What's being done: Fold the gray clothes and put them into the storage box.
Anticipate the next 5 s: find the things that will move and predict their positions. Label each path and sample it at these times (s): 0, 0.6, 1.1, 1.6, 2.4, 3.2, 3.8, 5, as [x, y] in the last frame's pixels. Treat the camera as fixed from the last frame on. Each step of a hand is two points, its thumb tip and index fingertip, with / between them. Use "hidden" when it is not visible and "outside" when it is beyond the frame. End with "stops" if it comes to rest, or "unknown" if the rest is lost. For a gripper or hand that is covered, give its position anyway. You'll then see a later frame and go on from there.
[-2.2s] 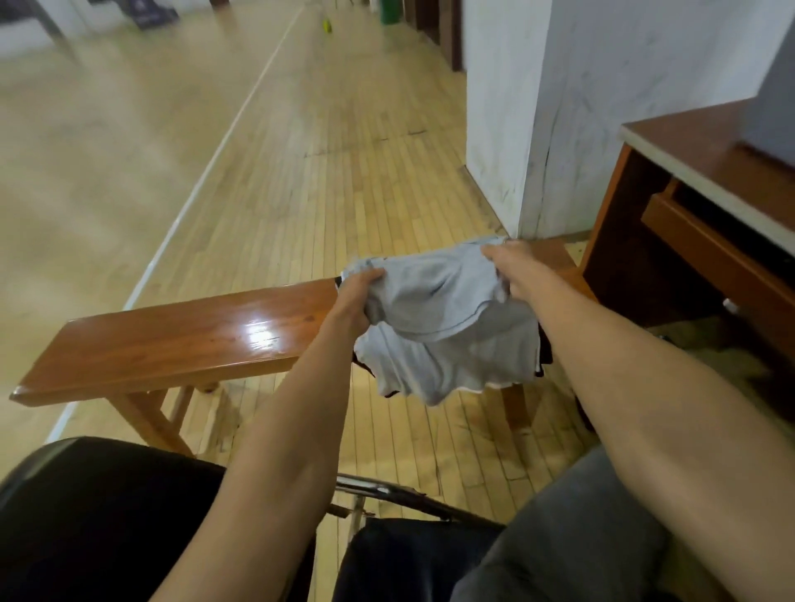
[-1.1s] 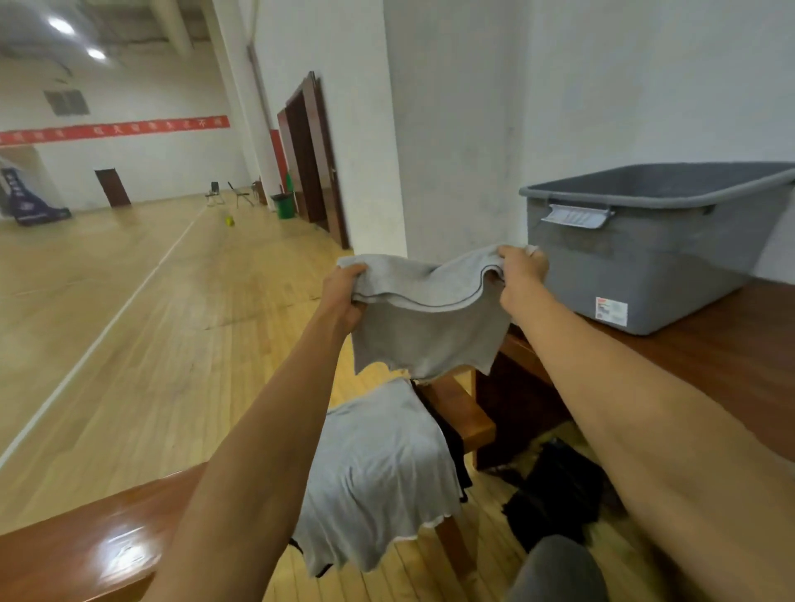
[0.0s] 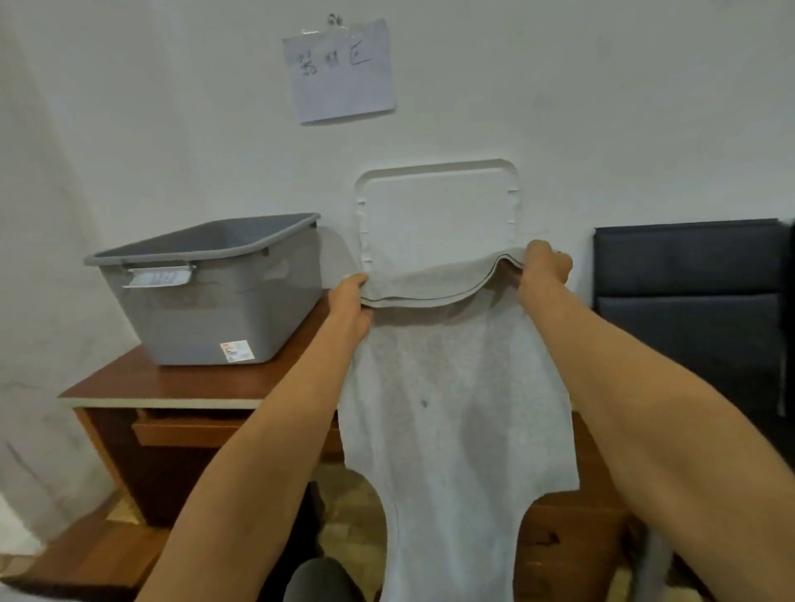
gray sleeveless shirt: [453, 410] [470, 404] [471, 405] [465, 400] [461, 381] [453, 364] [451, 368] [450, 347]
left hand: [370, 280]/[371, 277] [400, 304]/[401, 301] [398, 296]/[402, 298] [425, 315]/[423, 311] [427, 298]/[415, 293] [431, 336]/[420, 326] [385, 358]/[377, 367] [397, 363]/[392, 359]
right hand: [531, 252]/[536, 253] [519, 284]/[527, 283] [509, 298]/[519, 299] [480, 308]/[484, 314] [468, 296]/[481, 289] [473, 334]/[486, 331] [503, 356]/[522, 355] [489, 336]/[511, 333]

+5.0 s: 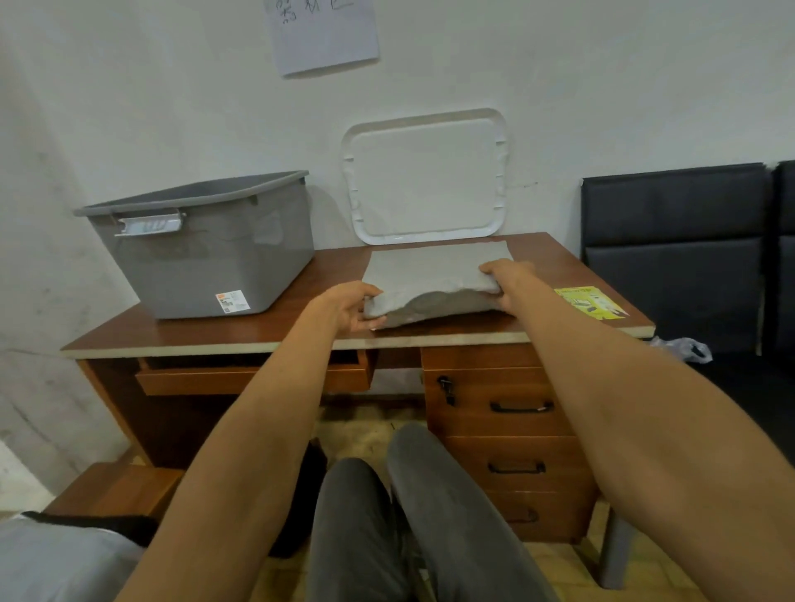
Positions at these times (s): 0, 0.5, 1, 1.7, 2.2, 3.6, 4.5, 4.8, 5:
gray sleeveless shirt: [435, 283] [437, 272] [442, 277] [440, 278] [439, 275] [432, 263] [439, 266] stops
left hand: [384, 298]/[380, 297] [396, 243]/[394, 245] [401, 261]/[398, 266] [427, 279]/[422, 269] [391, 291]/[348, 293] [356, 252]/[359, 257] [376, 242]/[381, 249] [411, 248]/[410, 244] [424, 259]/[416, 253]
right hand: [472, 271]/[494, 270] [475, 254]/[477, 253] [488, 263]/[487, 267] [446, 280]/[455, 278] [487, 278]/[526, 287] [512, 243]/[515, 248] [498, 227]/[500, 236] [471, 240]/[472, 234] [435, 259]/[448, 257]

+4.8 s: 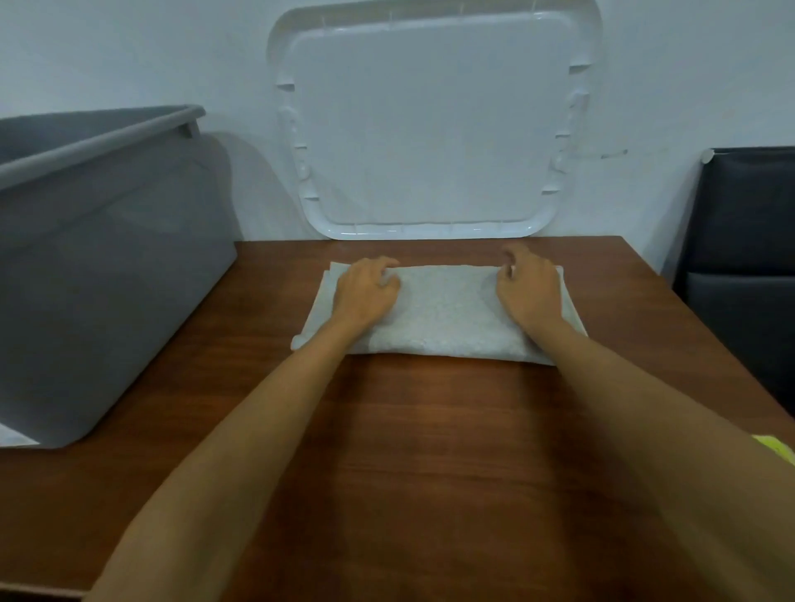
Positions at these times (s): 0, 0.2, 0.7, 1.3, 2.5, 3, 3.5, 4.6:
gray sleeveless shirt: [445, 310] [444, 312] [428, 364] [430, 400] [466, 385] [504, 368] [500, 373] [464, 386]
left hand: [396, 275]/[396, 263] [418, 296]/[405, 275] [396, 355]/[365, 327] [266, 412]/[259, 377] [428, 276]/[414, 275] [501, 283]/[494, 283] [482, 287]/[490, 284] [451, 363]/[435, 333]
right hand: [506, 267]/[507, 252] [438, 297]/[460, 284] [420, 354]/[432, 316] [242, 499]/[286, 434] [506, 380]/[487, 360] [595, 371]/[559, 358] [611, 368]/[604, 379] [468, 381]/[478, 345]

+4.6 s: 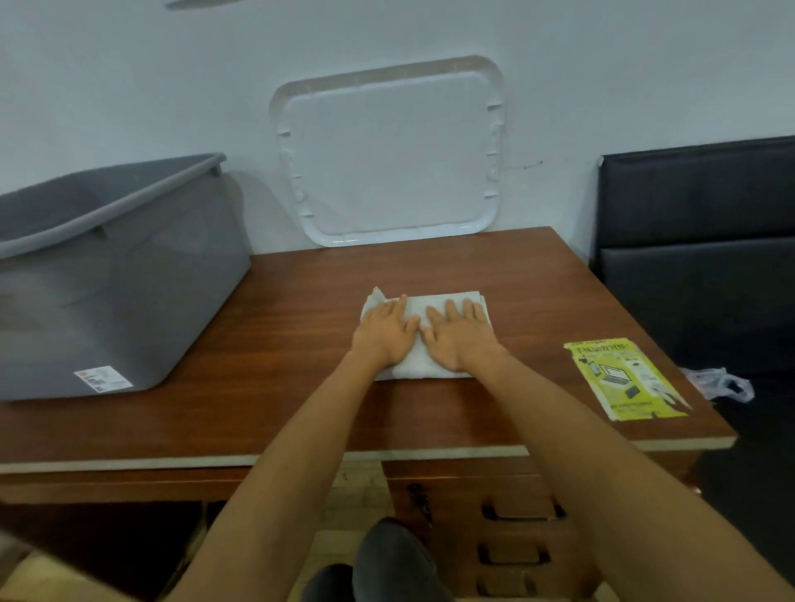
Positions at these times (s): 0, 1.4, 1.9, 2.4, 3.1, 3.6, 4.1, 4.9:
gray sleeveless shirt: [425, 333] [409, 364] [391, 316] [377, 278] [254, 58] [81, 110] [115, 238] [164, 273]
left hand: [413, 316]/[403, 299] [378, 349]/[367, 357] [351, 310]/[336, 315] [341, 275]/[334, 285] [190, 39]/[192, 48] outside [56, 217]/[61, 235] [90, 284]/[93, 291]
right hand: [424, 324]/[433, 304] [441, 322]/[457, 329] [423, 281]/[443, 281] [405, 251]/[413, 259] [296, 33]/[314, 58] [118, 78]/[138, 98] [142, 201]/[166, 214] [173, 272]/[205, 266]

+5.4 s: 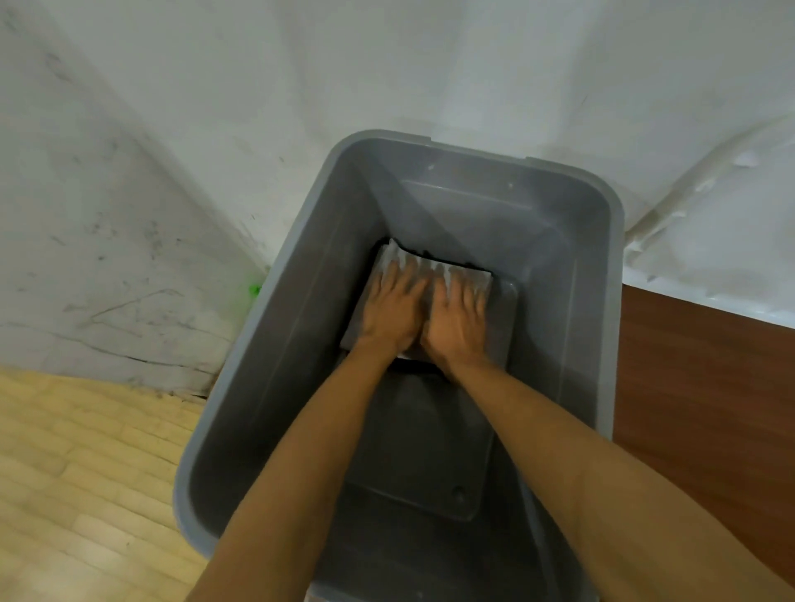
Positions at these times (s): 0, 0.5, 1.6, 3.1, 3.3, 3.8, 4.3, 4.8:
gray sleeveless shirt: [422, 302] [419, 306] [516, 402] hidden hidden hidden hidden hidden
left hand: [423, 305]/[423, 266] [412, 305]/[403, 274] [554, 363]/[542, 312] outside outside outside outside outside
right hand: [427, 313]/[443, 276] [424, 319]/[450, 286] [591, 380]/[590, 310] outside outside outside outside outside

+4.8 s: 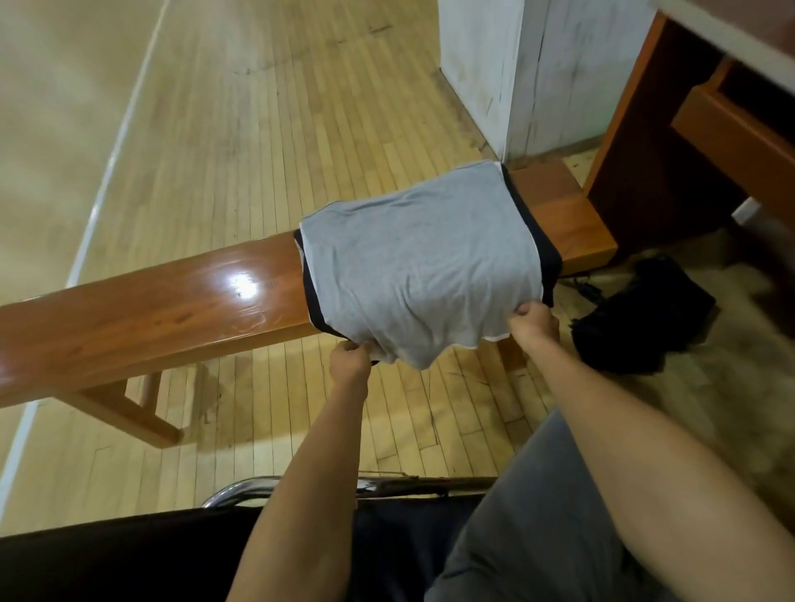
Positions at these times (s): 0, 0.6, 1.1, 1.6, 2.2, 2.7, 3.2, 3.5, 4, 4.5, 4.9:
gray sleeveless shirt: [422, 261] [422, 271] [422, 294] [417, 292] [415, 263] [425, 173] [442, 57] [591, 15] outside hidden hidden
left hand: [367, 347]/[365, 349] [380, 350]/[376, 357] [363, 353]/[362, 363] [395, 342]/[393, 343] [365, 298]/[356, 300] [323, 166]/[329, 168] [310, 2]/[318, 14] outside outside unknown
right hand: [512, 315]/[515, 316] [529, 307]/[536, 314] [550, 310]/[559, 305] [478, 349]/[497, 359] [503, 270]/[504, 279] [537, 135]/[535, 142] outside outside unknown

